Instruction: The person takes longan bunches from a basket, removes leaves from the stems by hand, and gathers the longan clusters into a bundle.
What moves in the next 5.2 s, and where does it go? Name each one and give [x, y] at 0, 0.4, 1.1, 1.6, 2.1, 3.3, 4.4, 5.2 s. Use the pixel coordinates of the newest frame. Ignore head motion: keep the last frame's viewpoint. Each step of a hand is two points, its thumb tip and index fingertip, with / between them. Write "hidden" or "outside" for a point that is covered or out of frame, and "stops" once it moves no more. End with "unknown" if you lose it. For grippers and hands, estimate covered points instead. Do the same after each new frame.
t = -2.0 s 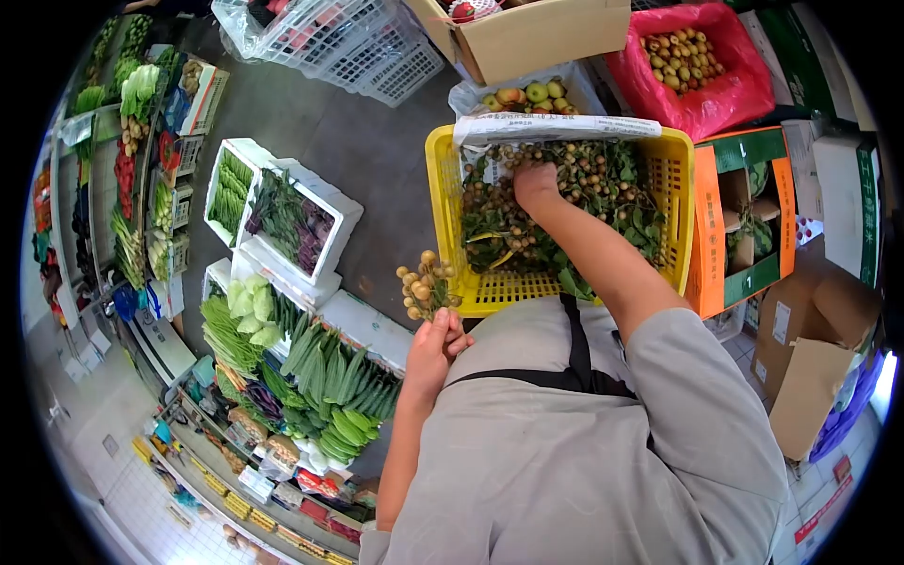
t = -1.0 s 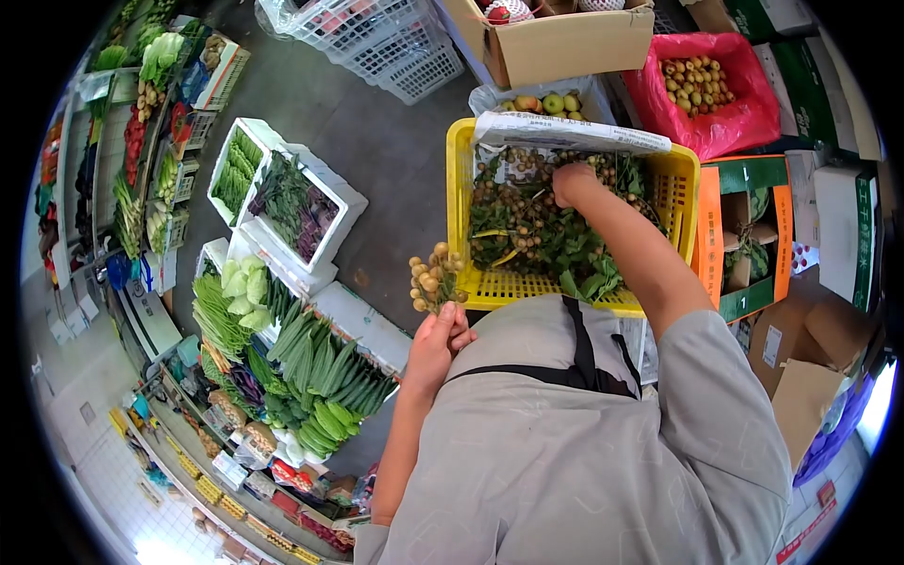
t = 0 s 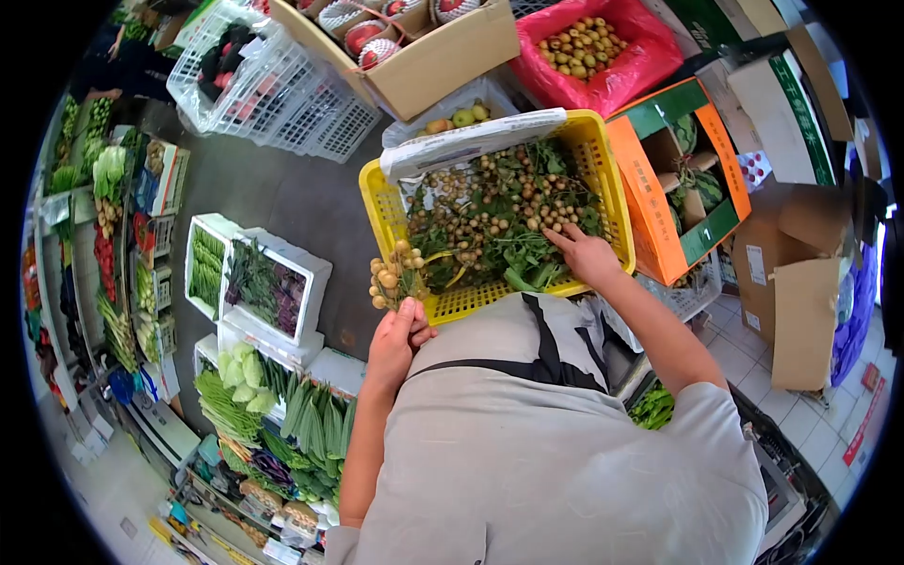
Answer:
bundle of longan clusters: [398, 277] [405, 265] [406, 258] [416, 242] [410, 241] [388, 223] [422, 227] [399, 226]
leafy longan sprig: [554, 215] [554, 212] [583, 213] [560, 198] [511, 185] [431, 214] hidden hidden
handful of longan leaves: hidden hidden hidden hidden hidden hidden [499, 302] [615, 336]
left hand: [408, 298]/[417, 320] [415, 290]/[424, 312] [412, 278]/[425, 298] [418, 265]/[433, 288] [434, 265]/[453, 287] [429, 253]/[451, 244] [441, 262]/[461, 278] [410, 256]/[426, 285]
right hand: [570, 254]/[551, 230] [529, 236]/[531, 219] [638, 191]/[629, 194] [628, 199]/[617, 199] [594, 197]/[572, 195] [456, 275]/[482, 282] [506, 309]/[497, 298] [622, 343]/[621, 340]

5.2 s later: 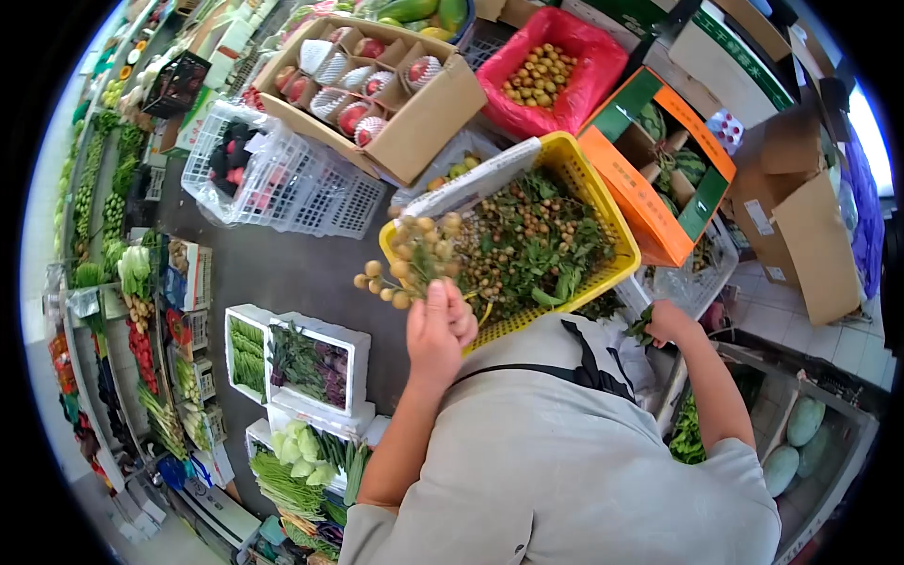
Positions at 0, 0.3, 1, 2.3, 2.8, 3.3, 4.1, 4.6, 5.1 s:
bundle of longan clusters: [420, 258] [428, 264] [423, 270] [403, 264] [410, 269] [403, 272] [417, 269] [421, 267] [404, 269]
leafy longan sprig: hidden hidden [561, 222] [489, 274] [493, 257] [484, 264] [492, 245] [476, 252] [462, 257]
left hand: [434, 281]/[452, 303] [427, 284]/[445, 311] [422, 290]/[443, 314] [419, 283]/[449, 291] [427, 287]/[454, 297] [418, 289]/[448, 300] [442, 285]/[467, 298] [461, 284]/[479, 285] [434, 283]/[451, 266]
right hand: [650, 330]/[649, 328] [614, 281]/[617, 283] [561, 252]/[567, 252] [525, 298]/[518, 287] [527, 279]/[518, 264] [520, 287]/[510, 274] [526, 259]/[520, 251] [501, 303]/[487, 285] [492, 303]/[496, 289]

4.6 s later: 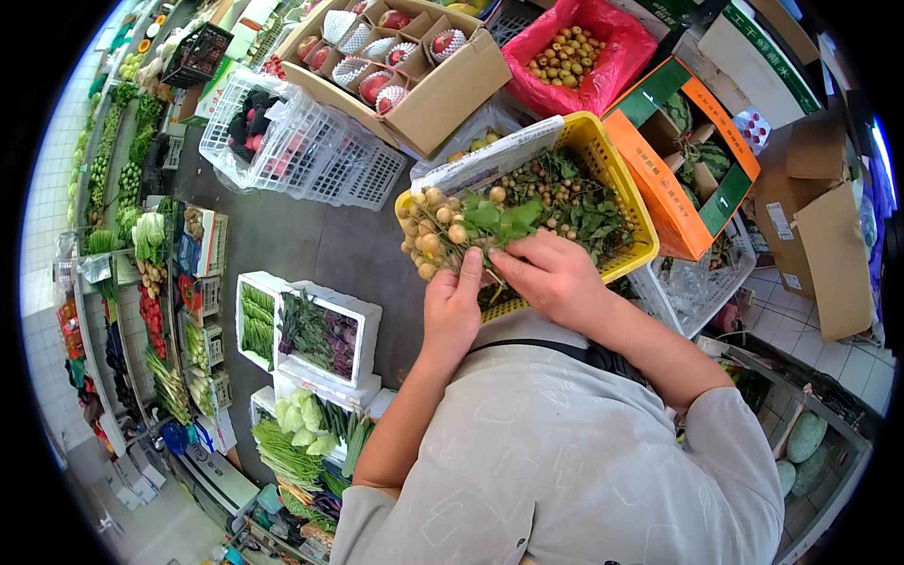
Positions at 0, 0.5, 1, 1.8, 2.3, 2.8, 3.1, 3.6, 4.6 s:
bundle of longan clusters: [434, 233] [416, 233] [409, 232] [427, 227] [440, 227] [419, 228] [436, 223] [425, 238] [455, 231]
leafy longan sprig: [490, 220] [476, 225] [468, 231] [474, 240] [483, 238] [472, 226] [487, 225] [483, 199] [512, 186]
left hand: [473, 253]/[492, 255] [445, 249]/[464, 233] [427, 254]/[441, 241] [443, 253]/[458, 239] [448, 252]/[465, 238] [439, 252]/[458, 251] [454, 249]/[474, 235] [448, 251]/[471, 247] [461, 250]/[476, 278]
right hand: [513, 275]/[500, 254] [504, 274]/[509, 259] [564, 280]/[572, 274] [503, 258]/[488, 240] [505, 254]/[499, 262] [560, 267]/[568, 250] [501, 274]/[494, 274] [515, 243]/[516, 252] [553, 202]/[561, 254]

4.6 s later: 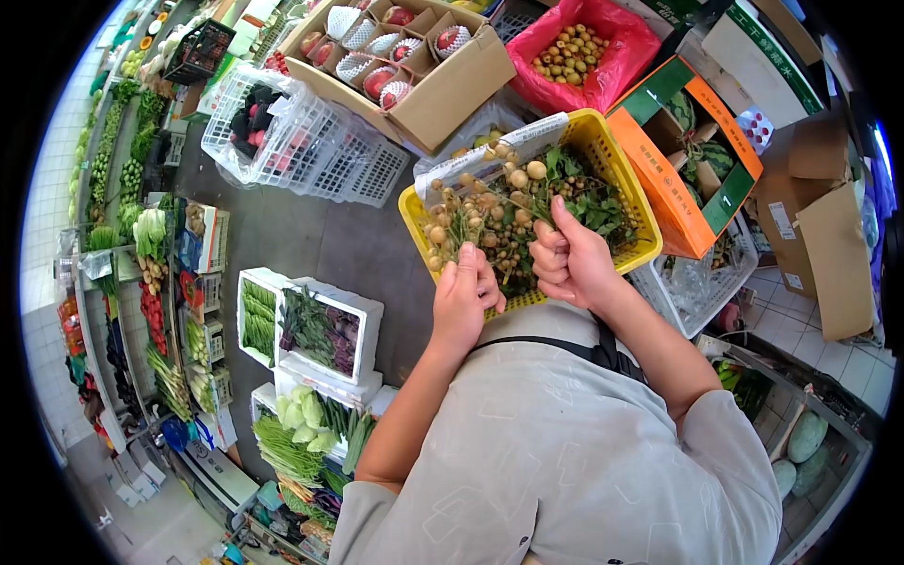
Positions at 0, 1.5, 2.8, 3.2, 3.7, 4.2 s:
bundle of longan clusters: [460, 226] [453, 225] [492, 217] [511, 215] [535, 219] [501, 226]
left hand: [466, 244]/[481, 273] [466, 245]/[496, 258] [481, 239]/[501, 261] [495, 234]/[512, 259] [545, 266]/[544, 286] [526, 290]/[526, 309]
right hand: [559, 197]/[567, 249] [502, 296]/[519, 285] [637, 317]/[650, 317] [631, 310]/[637, 311] [583, 215]/[541, 223] [528, 179]/[479, 176]

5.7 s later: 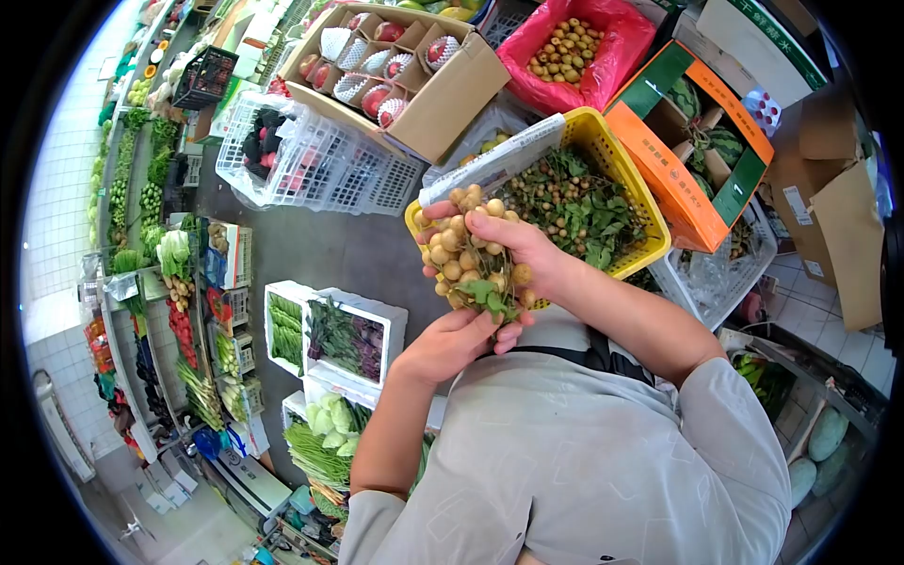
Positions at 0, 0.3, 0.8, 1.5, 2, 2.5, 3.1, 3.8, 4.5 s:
bundle of longan clusters: [476, 254] [464, 257] [443, 241] [453, 245] [442, 247] [443, 249] [441, 254] [417, 268] [432, 261]
leafy longan sprig: hidden hidden hidden hidden hidden hidden hidden [568, 230] [563, 248]
left hand: [500, 308]/[529, 319] [493, 295]/[500, 323] [481, 280]/[492, 303] [463, 267]/[482, 287] [470, 273]/[490, 296] [479, 278]/[495, 300] [461, 282]/[480, 304] [430, 304]/[442, 298] [441, 290]/[456, 295]
right hand: [471, 209]/[430, 218] [453, 199]/[424, 232] [474, 284]/[464, 248] [498, 363]/[498, 351] [491, 269]/[483, 245] [505, 271]/[504, 259] [596, 130]/[602, 124] [567, 212]/[573, 210] [565, 241]/[564, 250]

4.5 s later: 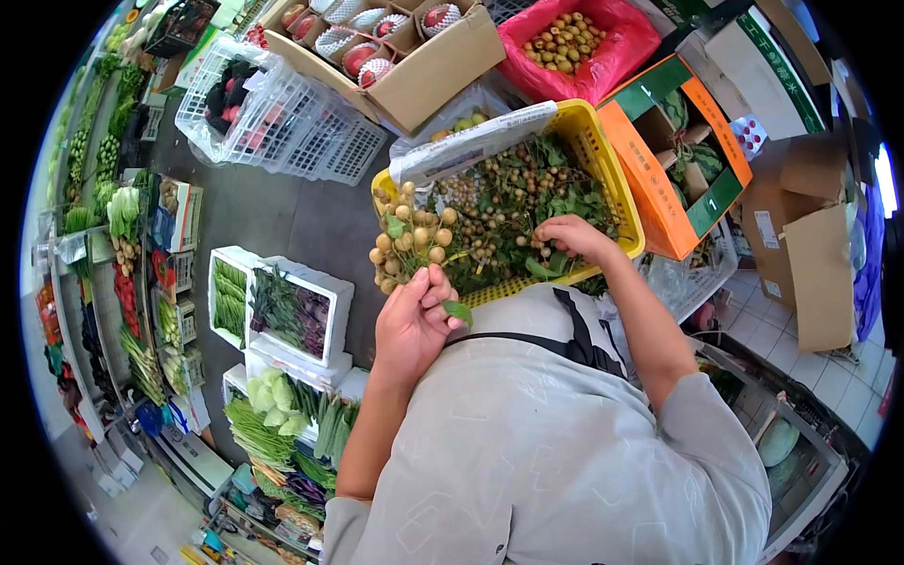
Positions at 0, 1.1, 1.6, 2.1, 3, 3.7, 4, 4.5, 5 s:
bundle of longan clusters: [411, 237] [416, 234] [408, 234] [414, 230] [418, 232] [397, 227] [411, 220] [451, 229] [467, 228]
leafy longan sprig: [537, 237] [558, 170] [518, 203] [468, 220] [462, 225] hidden hidden hidden hidden
handful of longan leaves: hidden hidden hidden hidden [483, 192] [512, 252] [604, 284] hidden hidden
left hand: [419, 271]/[436, 278] [428, 265]/[446, 272] [443, 263]/[469, 266] [462, 261]/[490, 250] [457, 264]/[476, 258] [420, 250]/[441, 254] [441, 257]/[459, 266] [475, 279]/[482, 301] [485, 278]/[493, 299]
right hand: [540, 231]/[537, 239] [605, 193]/[587, 219] [558, 237]/[557, 259] [502, 264]/[487, 259] [487, 257]/[484, 245] [531, 285]/[530, 272] [614, 286]/[616, 275] [536, 247]/[538, 230] [542, 256]/[539, 246]

